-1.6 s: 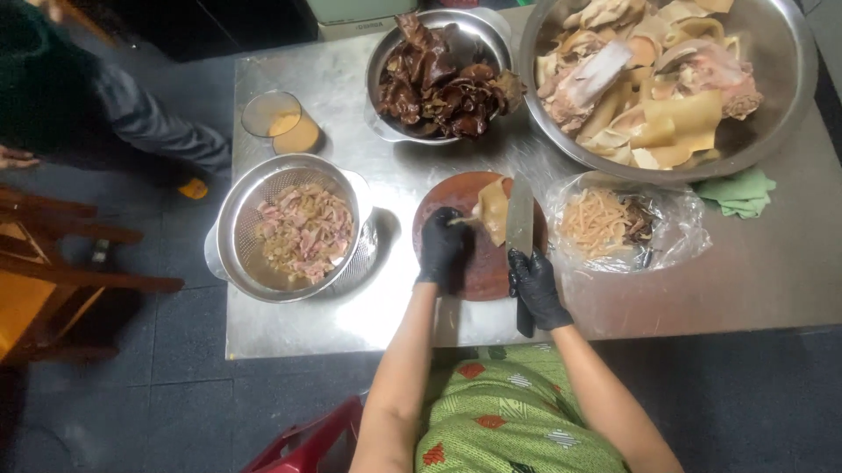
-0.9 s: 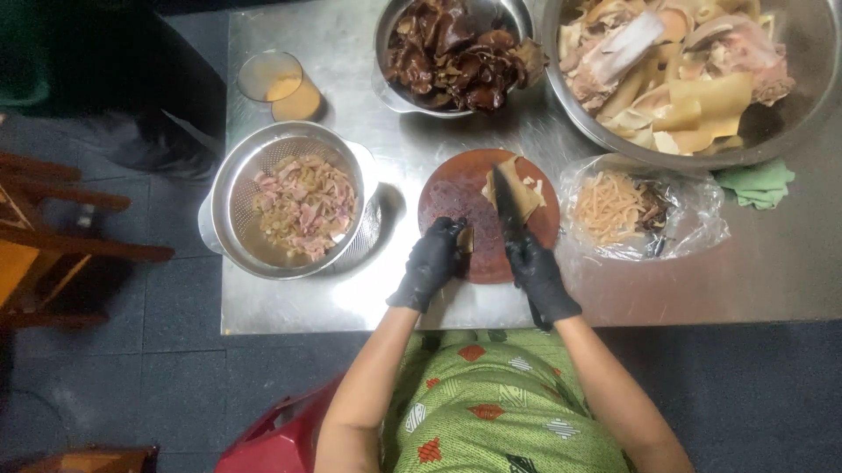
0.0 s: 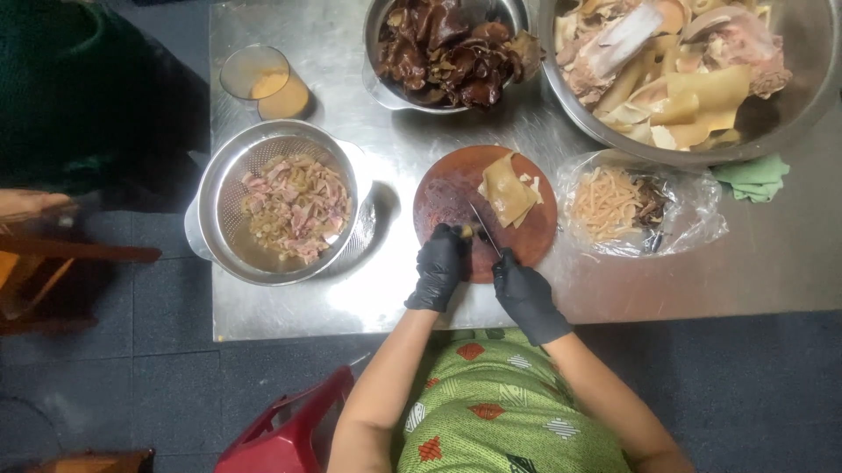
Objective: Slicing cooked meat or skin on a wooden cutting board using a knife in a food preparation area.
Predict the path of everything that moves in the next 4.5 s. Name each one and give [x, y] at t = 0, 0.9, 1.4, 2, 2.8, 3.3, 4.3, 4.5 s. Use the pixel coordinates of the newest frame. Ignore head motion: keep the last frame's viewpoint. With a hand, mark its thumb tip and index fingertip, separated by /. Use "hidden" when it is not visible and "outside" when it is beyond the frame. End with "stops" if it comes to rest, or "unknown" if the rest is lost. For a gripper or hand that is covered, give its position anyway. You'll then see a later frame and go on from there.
kitchen knife with black handle: [491, 240] [484, 239] [478, 228] [477, 225] [463, 207] [471, 227] [477, 227] [471, 221]
small folded piece of cooked skin: [466, 231] [467, 224] [468, 229] [466, 226] [465, 221] [464, 212] [469, 219] [468, 226]
left hand: [467, 239]/[459, 230] [467, 225]/[464, 215] [463, 222]/[466, 217] [464, 218]/[461, 219] [462, 220]/[461, 215] [454, 216]/[458, 215] [437, 212]/[428, 215] [438, 210]/[433, 210]
right hand: [495, 271]/[504, 246] [487, 269]/[497, 242] [482, 253]/[489, 234] [485, 253]/[490, 237] [471, 231]/[477, 218] [478, 248]/[484, 229] [479, 248]/[486, 239] [475, 242]/[481, 230]

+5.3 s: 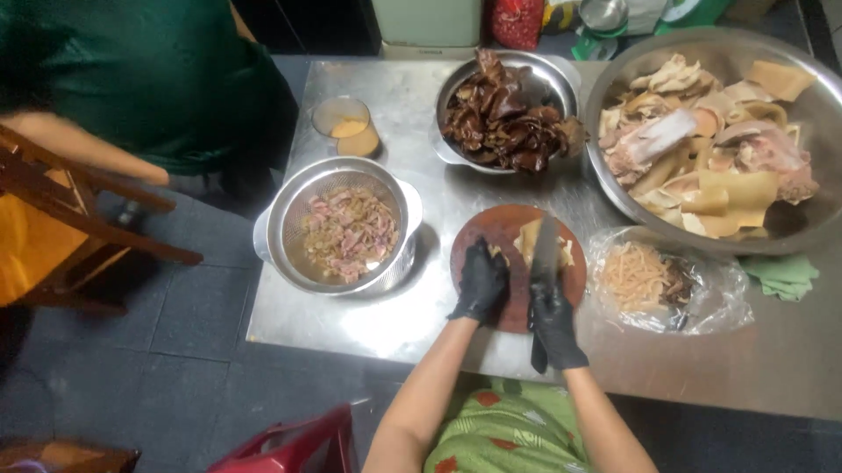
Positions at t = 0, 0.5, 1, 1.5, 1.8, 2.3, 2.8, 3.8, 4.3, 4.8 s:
kitchen knife with black handle: [543, 279] [551, 280] [548, 284] [549, 276] [549, 279] [547, 275] [559, 276] [501, 282] [497, 274] [485, 261]
small folded piece of cooked skin: [496, 252] [498, 265] [507, 263] [348, 212] hidden hidden hidden hidden hidden hidden
tan sheet of cooked skin: [529, 242] [529, 242] [529, 242] [529, 242] [529, 242] [529, 242] [529, 242] [486, 269] stops
left hand: [504, 257]/[486, 243] [506, 275]/[491, 259] [510, 267]/[505, 270] [351, 216]/[345, 199] [475, 257]/[473, 250] [463, 245]/[460, 245] [428, 218]/[435, 220] [470, 272]/[465, 262] [485, 271]/[477, 272] [482, 283]/[482, 271]
right hand: [536, 289]/[541, 286] [537, 289]/[572, 262] [539, 289]/[538, 286] [542, 289]/[555, 279] [537, 289]/[539, 288] [536, 283]/[540, 277] [547, 274]/[546, 278] [510, 317]/[517, 294] [501, 299]/[509, 284] [499, 273]/[507, 263]

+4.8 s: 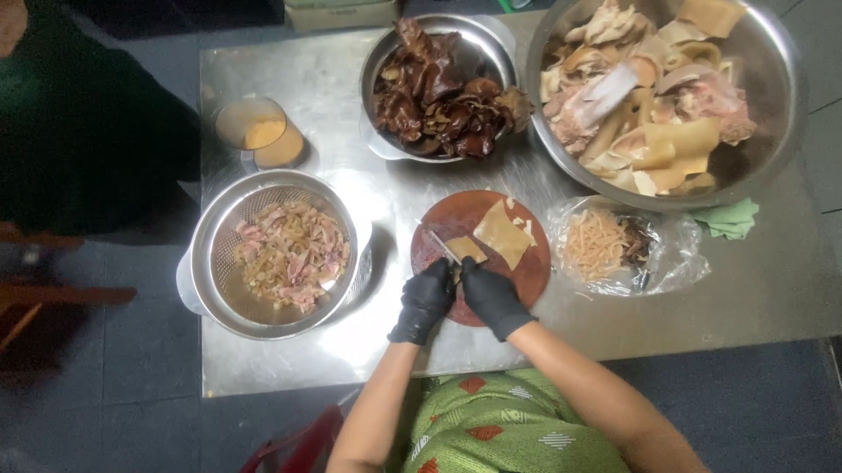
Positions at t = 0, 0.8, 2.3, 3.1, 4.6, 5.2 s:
kitchen knife with black handle: [453, 256] [482, 246] [460, 261] [454, 261] [452, 261] [440, 247]
left hand: [453, 279]/[451, 265] [429, 295]/[433, 292] [449, 269]/[451, 256] [444, 269]/[438, 259] [442, 268]/[435, 261] [447, 268]/[445, 255]
right hand: [470, 268]/[475, 253] [487, 268]/[495, 252] [475, 280]/[477, 275] [467, 282]/[471, 274] [465, 286]/[468, 265] [459, 273]/[459, 256]

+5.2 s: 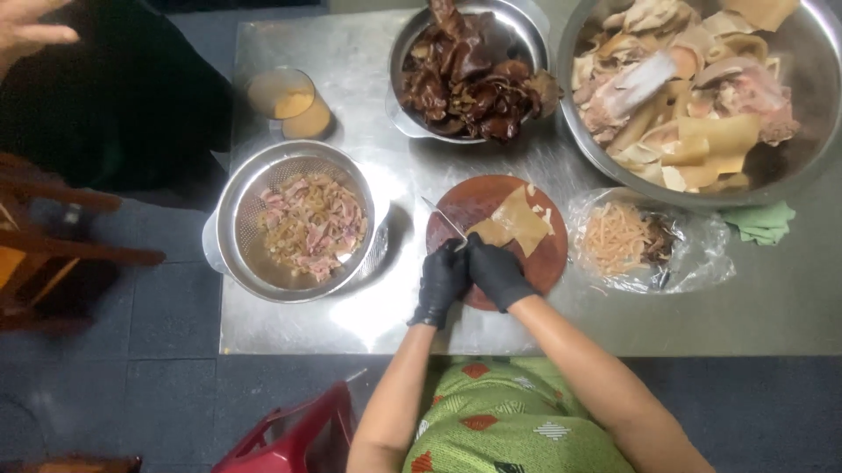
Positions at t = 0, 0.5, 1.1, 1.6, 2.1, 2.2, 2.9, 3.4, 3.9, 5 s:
kitchen knife with black handle: [457, 231] [470, 242] [465, 237] [468, 238] [468, 248] [467, 247] [458, 233] [465, 244] [457, 234] [461, 251]
left hand: [462, 251]/[461, 239] [457, 250]/[451, 238] [459, 250]/[459, 242] [450, 257]/[448, 244] [451, 251]/[448, 246] [451, 249]/[447, 245] [463, 256]/[458, 248] [452, 248]/[450, 240] [462, 248]/[458, 239] [446, 244]/[448, 245]
right hand: [473, 258]/[474, 241] [485, 261]/[488, 251] [481, 247]/[484, 256] [480, 261]/[486, 242] [478, 273]/[483, 258] [477, 272]/[481, 263] [472, 259]/[473, 247] [475, 269]/[481, 257] [471, 263]/[473, 247] [480, 279]/[478, 263]

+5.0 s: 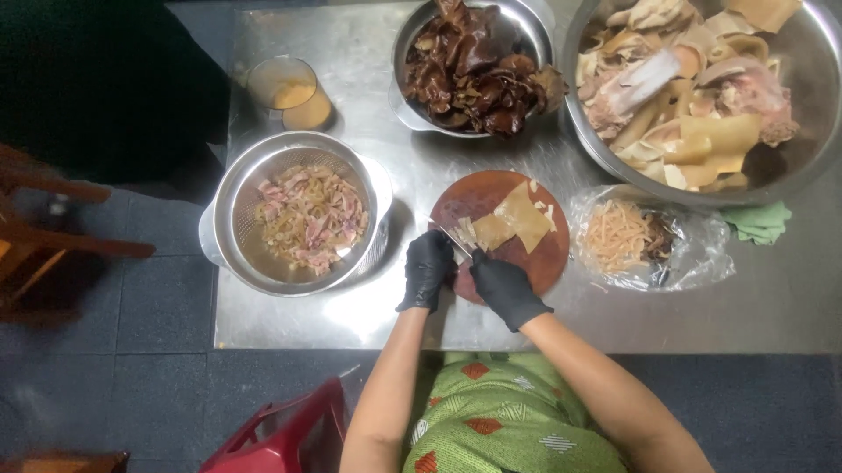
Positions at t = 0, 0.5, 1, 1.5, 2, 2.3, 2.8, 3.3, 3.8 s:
kitchen knife with black handle: [462, 248] [449, 239] [463, 245] [465, 251] [455, 236] [465, 241] [459, 246] [454, 241] [495, 243]
right hand: [481, 276]/[479, 260] [460, 267]/[465, 248] [475, 270]/[478, 263] [480, 276]/[483, 258] [465, 266]/[469, 244] [478, 268]/[480, 256] [473, 257]/[476, 264] [469, 262]/[473, 254] [490, 258]/[492, 244]

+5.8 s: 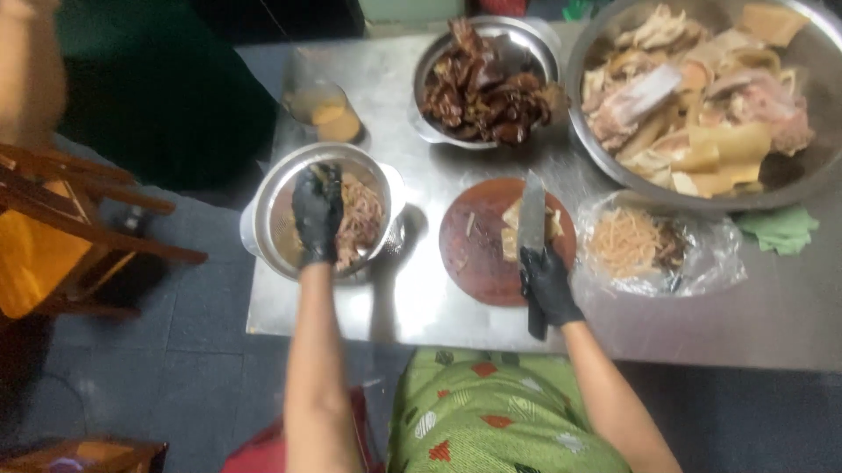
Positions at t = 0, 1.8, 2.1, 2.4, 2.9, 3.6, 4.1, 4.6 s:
kitchen knife with black handle: [533, 243] [533, 250] [537, 245] [562, 251] [552, 243] [502, 253] [499, 246] [498, 238]
small rectangular piece of cooked skin: [512, 243] [512, 243] [512, 243] [520, 246] [498, 250] [489, 253] [496, 264] [491, 261]
left hand: [332, 164]/[330, 171] [313, 220]/[294, 193] [406, 177]/[416, 172] [545, 248]/[524, 236] [496, 259]/[498, 231] [483, 257]/[481, 244] [493, 252]/[488, 252] [490, 256]/[483, 249]
right hand: [521, 250]/[520, 261] [521, 258]/[525, 253] [529, 245]/[539, 229] [548, 247]/[543, 257] [541, 241]/[550, 234] [507, 275]/[513, 253] [506, 266]/[509, 249] [496, 259]/[505, 244]

